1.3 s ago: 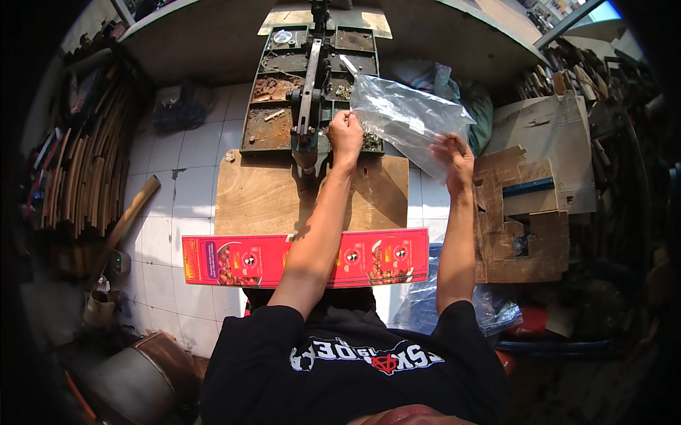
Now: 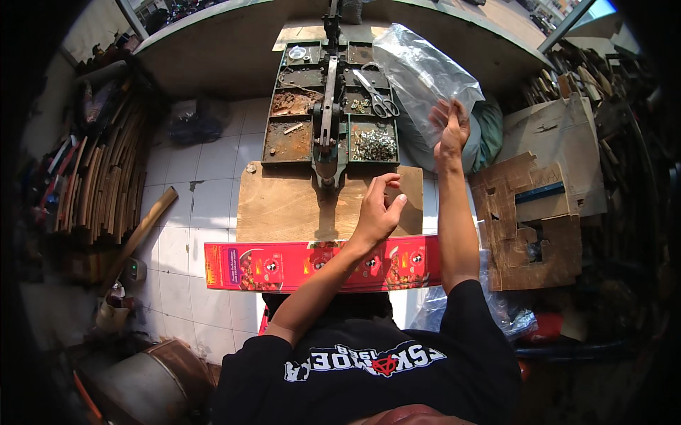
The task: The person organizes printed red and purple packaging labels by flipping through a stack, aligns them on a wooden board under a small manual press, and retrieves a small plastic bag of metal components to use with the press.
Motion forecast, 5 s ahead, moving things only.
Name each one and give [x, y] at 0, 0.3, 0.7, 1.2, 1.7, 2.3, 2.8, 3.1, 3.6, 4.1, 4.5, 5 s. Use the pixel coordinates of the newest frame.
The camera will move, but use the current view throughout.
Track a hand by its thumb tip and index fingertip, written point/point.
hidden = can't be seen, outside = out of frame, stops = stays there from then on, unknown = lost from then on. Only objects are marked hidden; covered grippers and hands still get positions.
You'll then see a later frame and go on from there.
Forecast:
clear plastic bag: [424, 76] [388, 40] [363, 78] stops
left hand: [400, 196]/[394, 176] [370, 240]/[372, 226] [283, 266]/[285, 254] [198, 262]/[189, 255] [201, 272]/[196, 263] [209, 266]/[206, 259] [208, 268]/[206, 262] [208, 267]/[206, 261] stops
right hand: [452, 106]/[448, 99] [396, 58]/[400, 59] [402, 110]/[410, 105] [406, 189]/[410, 178] [412, 193]/[420, 181] [394, 156]/[396, 148] [383, 138]/[384, 137] [351, 166]/[353, 167] [338, 178]/[343, 180] [340, 173]/[349, 176] [432, 212]/[440, 207] [443, 240]/[444, 237]

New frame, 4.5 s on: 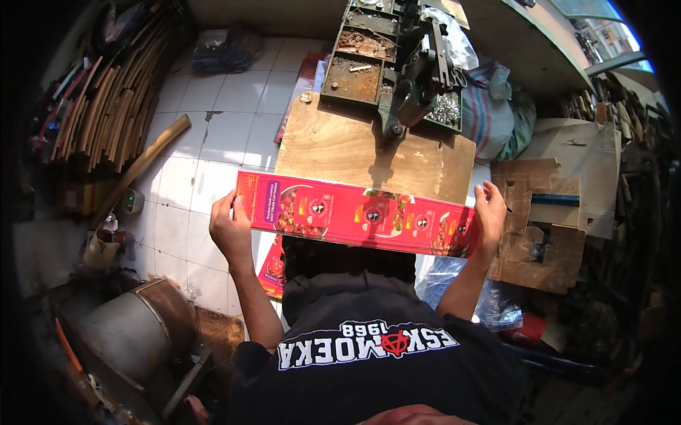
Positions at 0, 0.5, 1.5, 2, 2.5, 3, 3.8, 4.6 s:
red printed label strip with gray back: [361, 216] [362, 215] [338, 202] [380, 212] [410, 220] stops
left hand: [237, 199]/[232, 191] [238, 195]/[231, 188] [212, 171]/[195, 162] [316, 154]/[301, 137] [371, 156]/[357, 133] [377, 160]/[368, 135] stops
right hand: [479, 187]/[485, 184] [482, 216]/[481, 214] [514, 223]/[494, 212] [412, 232]/[414, 197] [438, 233]/[443, 205] stops

